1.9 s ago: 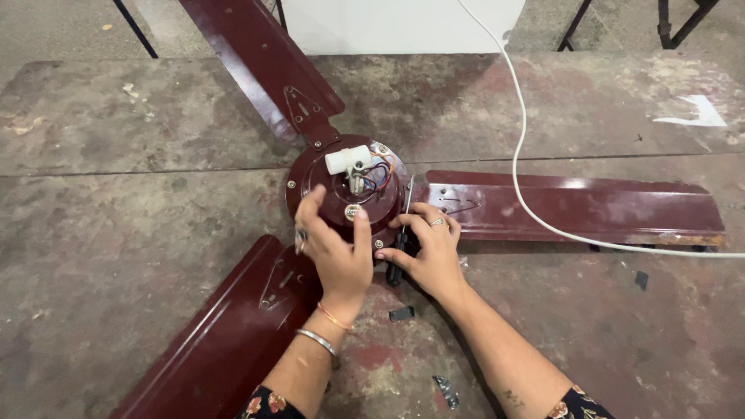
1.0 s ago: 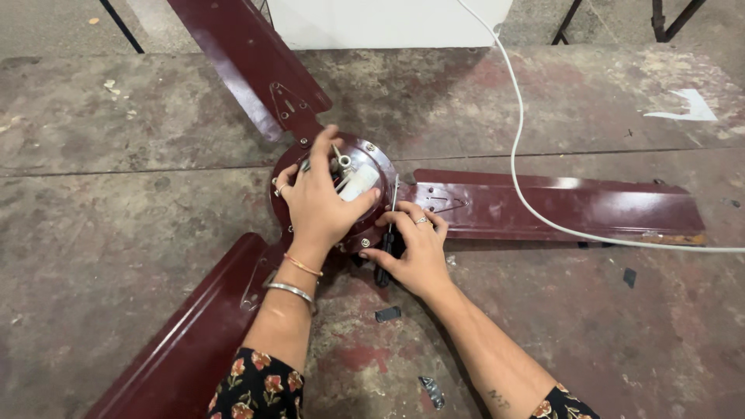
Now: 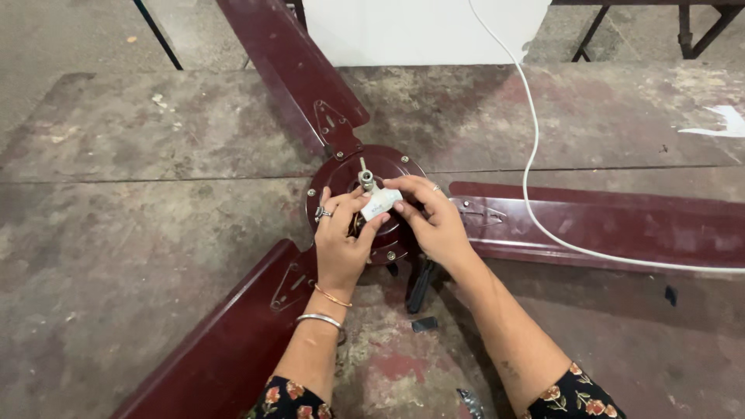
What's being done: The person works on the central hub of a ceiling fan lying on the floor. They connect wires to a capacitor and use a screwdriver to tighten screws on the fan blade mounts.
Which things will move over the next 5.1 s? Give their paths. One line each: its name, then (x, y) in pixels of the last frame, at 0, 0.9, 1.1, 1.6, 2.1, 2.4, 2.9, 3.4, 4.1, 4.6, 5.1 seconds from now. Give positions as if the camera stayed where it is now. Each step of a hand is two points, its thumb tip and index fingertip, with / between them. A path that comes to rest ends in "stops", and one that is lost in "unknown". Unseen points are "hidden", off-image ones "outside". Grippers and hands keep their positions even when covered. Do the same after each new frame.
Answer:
maroon three-blade ceiling fan: (365, 205) (366, 200) (368, 200) (369, 201) (367, 203) (371, 204) (374, 210) (373, 206) (406, 201) (432, 194) (432, 194)
left hand: (384, 216)/(367, 200) (394, 226)/(376, 195) (391, 220)/(379, 195) (379, 218)/(347, 188) (369, 198)/(366, 157) (365, 189)/(357, 149) (368, 172)/(373, 163) (372, 168)/(383, 157) (394, 159)/(408, 148) (410, 158)/(421, 139) (413, 158)/(425, 158)
right hand: (398, 206)/(390, 186) (396, 209)/(394, 189) (397, 196)/(396, 186) (391, 211)/(399, 188) (396, 205)/(395, 187) (398, 200)/(391, 182) (398, 207)/(396, 185) (385, 268)/(395, 167) (425, 266)/(428, 156) (436, 261)/(448, 156) (428, 170)/(439, 169)

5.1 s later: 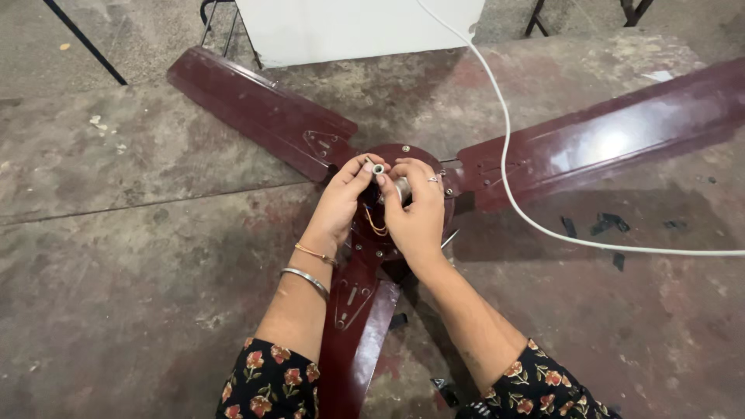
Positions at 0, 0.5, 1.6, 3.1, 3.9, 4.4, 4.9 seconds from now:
maroon three-blade ceiling fan: (390, 200) (398, 194) (391, 200) (395, 211) (386, 201) (371, 190) (367, 193)
left hand: (370, 164)/(381, 163) (371, 160)/(382, 163) (389, 168)/(392, 172) (399, 182)/(406, 183) (376, 163)/(380, 169) (368, 165)/(374, 155) (367, 168)/(372, 162)
right hand: (383, 177)/(394, 174) (388, 176)/(392, 166) (400, 190)/(405, 183) (415, 199)/(418, 193) (390, 187)/(394, 181) (380, 178)/(387, 171) (381, 179)/(386, 169)

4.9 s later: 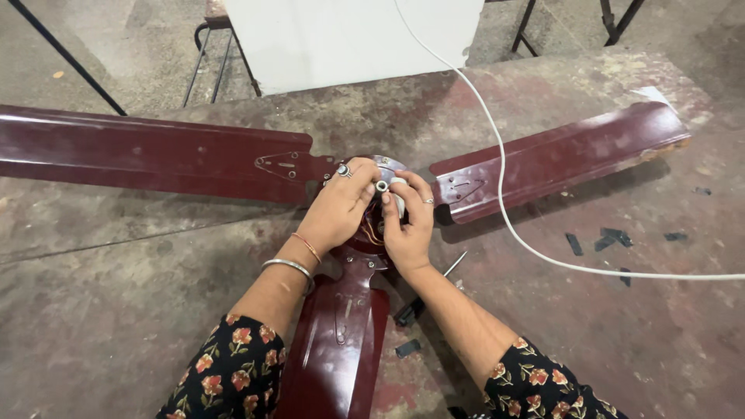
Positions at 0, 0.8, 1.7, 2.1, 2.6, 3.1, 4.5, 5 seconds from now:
left hand: (373, 185)/(377, 178) (351, 182)/(353, 180) (365, 188)/(363, 178) (368, 189)/(368, 176) (369, 190)/(366, 183) (360, 192)/(358, 175) (367, 187)/(368, 177) (368, 186)/(370, 178)
right hand: (386, 195)/(391, 185) (369, 192)/(373, 172) (382, 192)/(377, 174) (384, 195)/(384, 182) (382, 198)/(383, 177) (377, 198)/(375, 178) (382, 193)/(381, 173) (382, 193)/(381, 172)

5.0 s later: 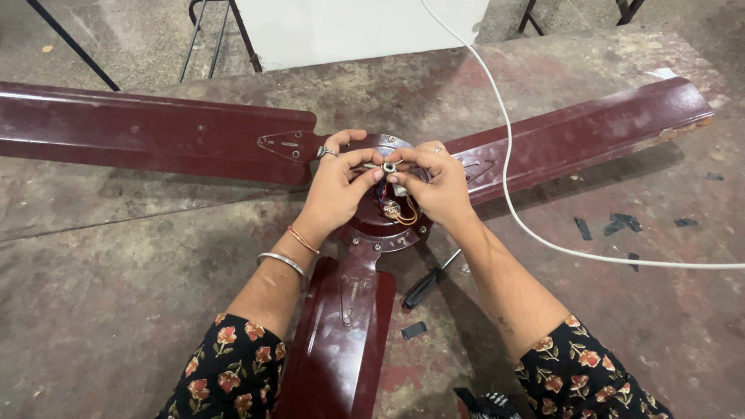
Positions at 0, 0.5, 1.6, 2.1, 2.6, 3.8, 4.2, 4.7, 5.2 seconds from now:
left hand: (378, 171)/(380, 163) (380, 173)/(371, 152) (375, 165)/(377, 158) (375, 165)/(374, 157) (373, 177)/(374, 171) (385, 186)/(381, 166) (381, 187)/(379, 172) (384, 185)/(379, 172) (381, 175)/(375, 167)

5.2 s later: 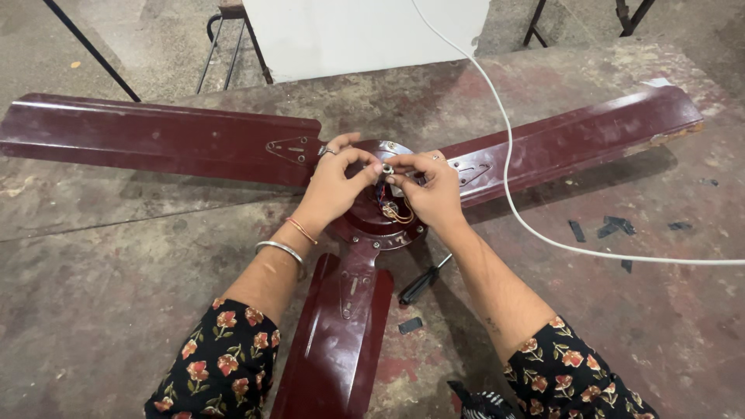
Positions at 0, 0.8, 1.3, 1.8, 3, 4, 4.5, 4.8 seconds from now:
right hand: (393, 178)/(391, 160) (393, 177)/(391, 157) (400, 176)/(381, 157) (396, 175)/(381, 161) (394, 175)/(383, 162) (395, 176)/(382, 163) (396, 176)/(381, 157) (417, 176)/(433, 137)

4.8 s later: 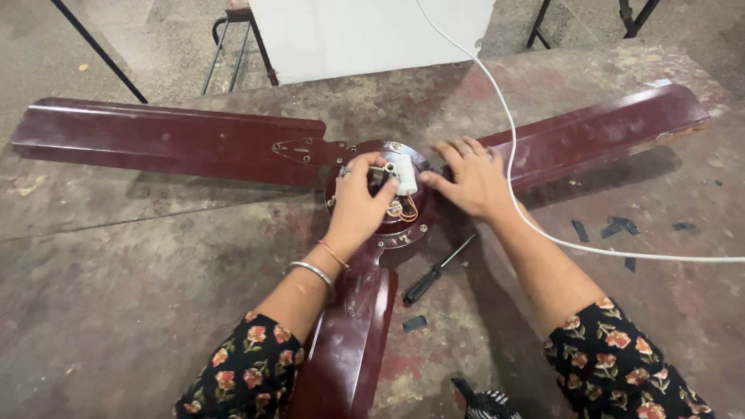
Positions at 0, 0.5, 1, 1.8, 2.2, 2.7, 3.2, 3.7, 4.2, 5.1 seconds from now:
maroon three-blade ceiling fan: (381, 194) (385, 209) (398, 228) (394, 225) (392, 225) (403, 247) (434, 282) (443, 289) (448, 283) (433, 243)
left hand: (394, 183)/(381, 162) (403, 186)/(387, 173) (410, 202)/(401, 192) (402, 202)/(394, 190) (407, 214)/(398, 202) (424, 244)/(415, 231) (455, 288)/(448, 270) (468, 302)/(462, 282) (489, 292)/(481, 278) (459, 213)/(458, 202)
right hand: (422, 178)/(438, 141) (446, 226)/(451, 175) (445, 262)/(465, 219) (459, 171)/(465, 183) (382, 120)/(383, 132) (398, 140)/(402, 139) (439, 161)/(440, 163) (485, 164)/(488, 164) (517, 192)/(517, 197) (483, 259)/(491, 278)

